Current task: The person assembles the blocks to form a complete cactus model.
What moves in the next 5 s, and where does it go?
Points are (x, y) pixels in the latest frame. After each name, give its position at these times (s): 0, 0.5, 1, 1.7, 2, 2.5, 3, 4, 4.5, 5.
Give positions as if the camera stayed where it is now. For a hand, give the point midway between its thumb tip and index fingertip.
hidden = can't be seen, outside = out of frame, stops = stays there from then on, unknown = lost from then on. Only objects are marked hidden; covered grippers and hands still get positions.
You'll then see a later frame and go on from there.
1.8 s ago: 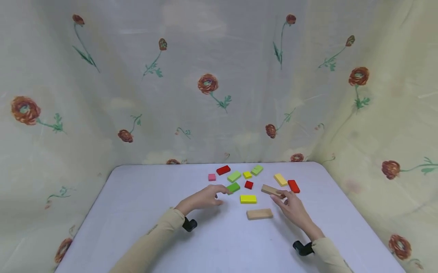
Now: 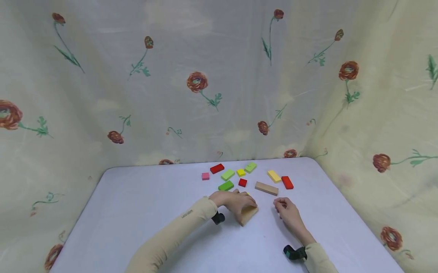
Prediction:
long wooden block: (249, 215) (242, 217) (206, 217) (201, 240) (203, 244) stops
left hand: (253, 210) (246, 211) (213, 211) (209, 232) (210, 235) (210, 236) (208, 243) stops
right hand: (276, 198) (276, 198) (274, 198) (274, 198) (274, 198) (274, 198) (273, 194) (273, 181) (269, 183) (267, 184)

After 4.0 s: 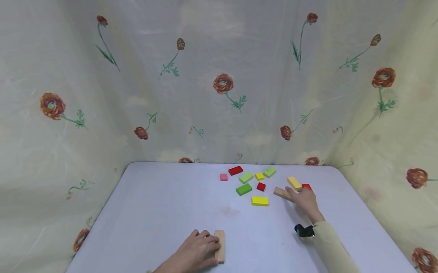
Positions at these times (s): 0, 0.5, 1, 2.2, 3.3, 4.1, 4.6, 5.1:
long wooden block: (283, 194) (281, 193) (281, 195) (275, 188) (221, 209) (220, 211) (219, 215) (218, 218)
right hand: (292, 188) (288, 190) (286, 191) (275, 184) (224, 204) (224, 204) (223, 209) (222, 211)

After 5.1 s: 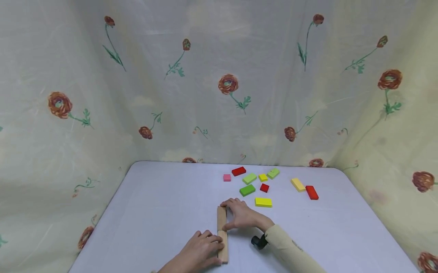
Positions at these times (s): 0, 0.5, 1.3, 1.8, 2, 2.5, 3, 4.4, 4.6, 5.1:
small red square block: (264, 187) (264, 187) (264, 187) (264, 187) (264, 187) (264, 188) (264, 187) (233, 188) (227, 193) (223, 198)
right hand: (225, 211) (226, 209) (252, 180) (268, 177) (269, 179) (268, 184) (268, 186) (239, 185) (233, 189) (230, 194)

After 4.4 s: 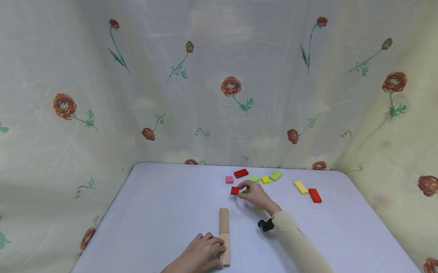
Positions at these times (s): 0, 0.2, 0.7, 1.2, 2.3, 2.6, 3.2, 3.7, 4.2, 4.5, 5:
small red square block: (235, 190) (229, 195) (225, 200) (224, 202) stops
bright yellow rectangular block: (266, 205) (266, 205) (266, 205) (266, 205) (266, 205) (266, 205) (266, 205) (266, 205) (265, 205) (262, 207) (250, 211)
right hand: (241, 188) (235, 191) (232, 196) (230, 198) (230, 200) (231, 197) (254, 189) (270, 195) (270, 201) (267, 203) (255, 206)

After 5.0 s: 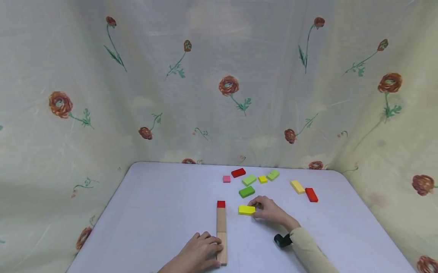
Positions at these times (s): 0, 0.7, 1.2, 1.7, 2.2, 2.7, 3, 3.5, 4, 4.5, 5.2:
bright yellow rectangular block: (247, 210) (234, 215) stops
red rectangular block: (311, 195) (311, 195) (311, 195) (311, 195) (311, 195) (311, 195) (311, 195) (312, 195) (313, 197) (303, 201) (264, 203)
right hand: (252, 206) (240, 210) (239, 209) (249, 199) (273, 188) (303, 186) (310, 187) (309, 190) (311, 193) (302, 197) (266, 198)

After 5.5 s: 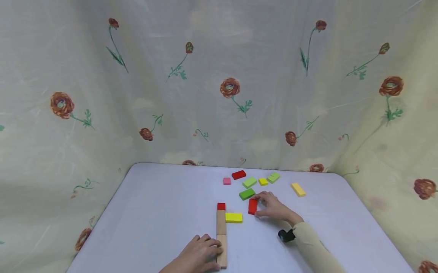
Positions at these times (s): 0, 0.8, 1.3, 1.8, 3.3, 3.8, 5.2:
red rectangular block: (253, 206) (242, 206) stops
right hand: (255, 201) (246, 201) (245, 202) (245, 203) (243, 204) (255, 191) (250, 189)

